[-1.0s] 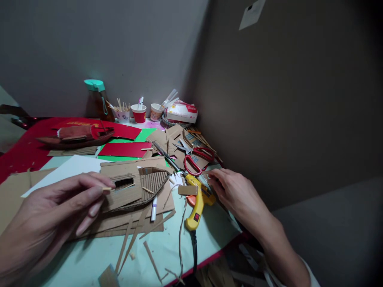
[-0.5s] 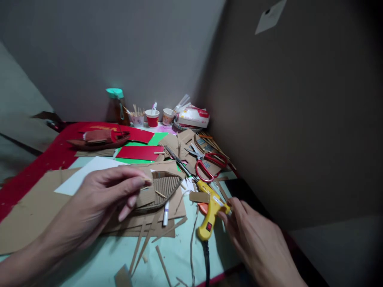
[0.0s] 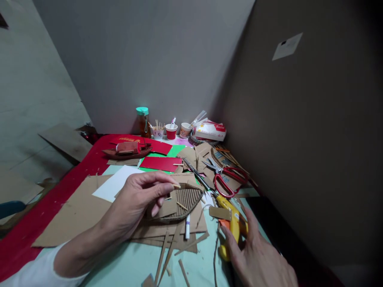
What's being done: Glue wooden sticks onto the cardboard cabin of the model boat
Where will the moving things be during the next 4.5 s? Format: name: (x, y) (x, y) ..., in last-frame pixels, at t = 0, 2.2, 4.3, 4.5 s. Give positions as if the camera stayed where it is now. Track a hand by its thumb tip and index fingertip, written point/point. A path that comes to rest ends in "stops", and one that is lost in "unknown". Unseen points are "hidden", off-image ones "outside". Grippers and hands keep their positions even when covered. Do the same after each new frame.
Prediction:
short wooden stick: (177, 186) (150, 181) (154, 183) (153, 184)
left hand: (181, 184)/(177, 187) (152, 176)/(150, 180) (156, 179)/(155, 185) (154, 179)/(155, 184)

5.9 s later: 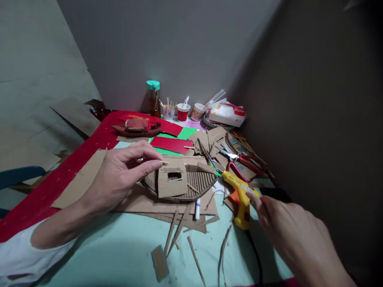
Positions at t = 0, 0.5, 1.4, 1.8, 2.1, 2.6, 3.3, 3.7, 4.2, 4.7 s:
short wooden stick: (165, 163) (169, 160) (172, 176) (176, 193) (176, 195) (174, 196) (175, 182) (175, 185) (176, 181) (177, 177)
longer wooden stick: (193, 188) (190, 188) (183, 188) (178, 198) (177, 202) (174, 203) (175, 191) (175, 192) (176, 189) (180, 183)
left hand: (164, 160)/(165, 166) (171, 155)/(168, 165) (171, 172)/(165, 185) (170, 183)/(173, 197) (174, 187)/(176, 201) (171, 188)/(172, 199) (174, 176)/(181, 183) (176, 175)/(179, 187) (174, 173)/(181, 182) (177, 184)/(185, 176)
right hand: (250, 197)/(258, 218) (187, 178)/(182, 182) (192, 177)/(198, 191) (190, 186)/(195, 201) (188, 188)/(193, 202) (187, 189)/(192, 205) (190, 182)/(191, 195) (189, 183)/(190, 196) (190, 181)/(190, 193) (191, 181)/(191, 190)

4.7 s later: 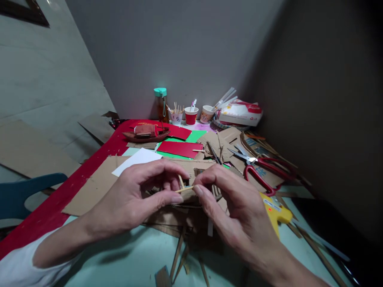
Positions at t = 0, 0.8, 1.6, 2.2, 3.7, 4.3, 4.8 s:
short wooden stick: (181, 182) (184, 191) (187, 195) (189, 196) (189, 182) hidden hidden
longer wooden stick: (185, 189) (188, 199) (191, 205) (192, 203) (183, 186) (179, 192) (179, 195)
left hand: (182, 191)/(190, 181) (182, 193)/(198, 187) (186, 201)/(203, 183) (183, 195)/(195, 188) (183, 182)/(186, 181) (186, 191)/(184, 197) (183, 192)/(186, 200)
right hand: (198, 187)/(197, 198) (192, 191)/(191, 176) (186, 190)/(186, 181) (190, 191)/(195, 194) (193, 187)/(193, 197) (191, 189)/(189, 195) (189, 188)/(189, 196)

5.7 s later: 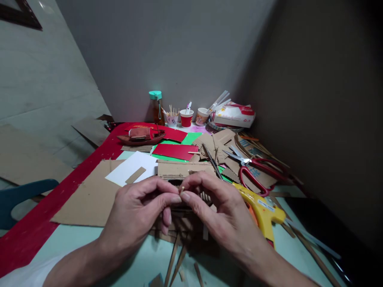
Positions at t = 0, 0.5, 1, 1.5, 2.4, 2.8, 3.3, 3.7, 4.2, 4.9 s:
short wooden stick: (181, 190) (186, 183) (189, 180) (192, 182) (178, 181) (181, 180) (177, 186) stops
longer wooden stick: hidden hidden (183, 186) (185, 189) (176, 190) (178, 188) (174, 193) (172, 195) stops
cardboard cabin panel with window: (175, 178) (175, 178) (175, 178) (175, 178) (175, 178) (175, 178) (173, 190) (174, 189) (171, 190) (169, 191)
left hand: (179, 193)/(179, 201) (177, 188)/(184, 192) (155, 159)/(146, 161) (154, 159)/(143, 189) (172, 180)/(166, 207) (154, 167)/(153, 186) (167, 175)/(165, 163) (170, 174)/(168, 166) (169, 176)/(165, 169) (163, 178)/(164, 170)
right hand: (183, 192)/(182, 199) (188, 185)/(186, 192) (190, 182)/(193, 189) (190, 180)/(195, 190) (193, 193)/(184, 195) (196, 188)/(187, 191) (187, 191)/(183, 197) (188, 193)/(183, 198) (194, 190)/(186, 200) (191, 189)/(185, 201)

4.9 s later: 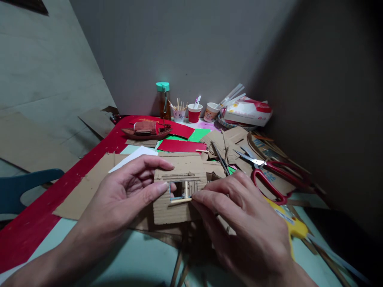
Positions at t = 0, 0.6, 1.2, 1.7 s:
short wooden stick: (186, 190) (191, 186) (194, 183) (185, 193)
longer wooden stick: (181, 200) (185, 194) (187, 191) (180, 200)
cardboard cabin panel with window: (178, 196) (176, 191) (175, 182) (176, 176)
left hand: (172, 180)/(172, 170) (177, 174)/(176, 172) (166, 174)/(168, 170) (189, 199)/(185, 195)
right hand: (203, 195)/(195, 208) (209, 194)/(196, 200) (210, 193)/(199, 195) (201, 203)/(190, 204)

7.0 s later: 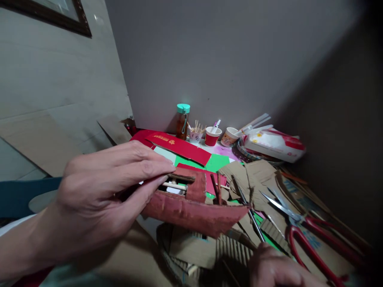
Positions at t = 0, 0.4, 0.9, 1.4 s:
red-brown model boat: (183, 203) (185, 241) hidden hidden
left hand: (166, 174)/(190, 175) (170, 201)/(213, 200) unknown
right hand: outside (249, 242)/(248, 270) unknown

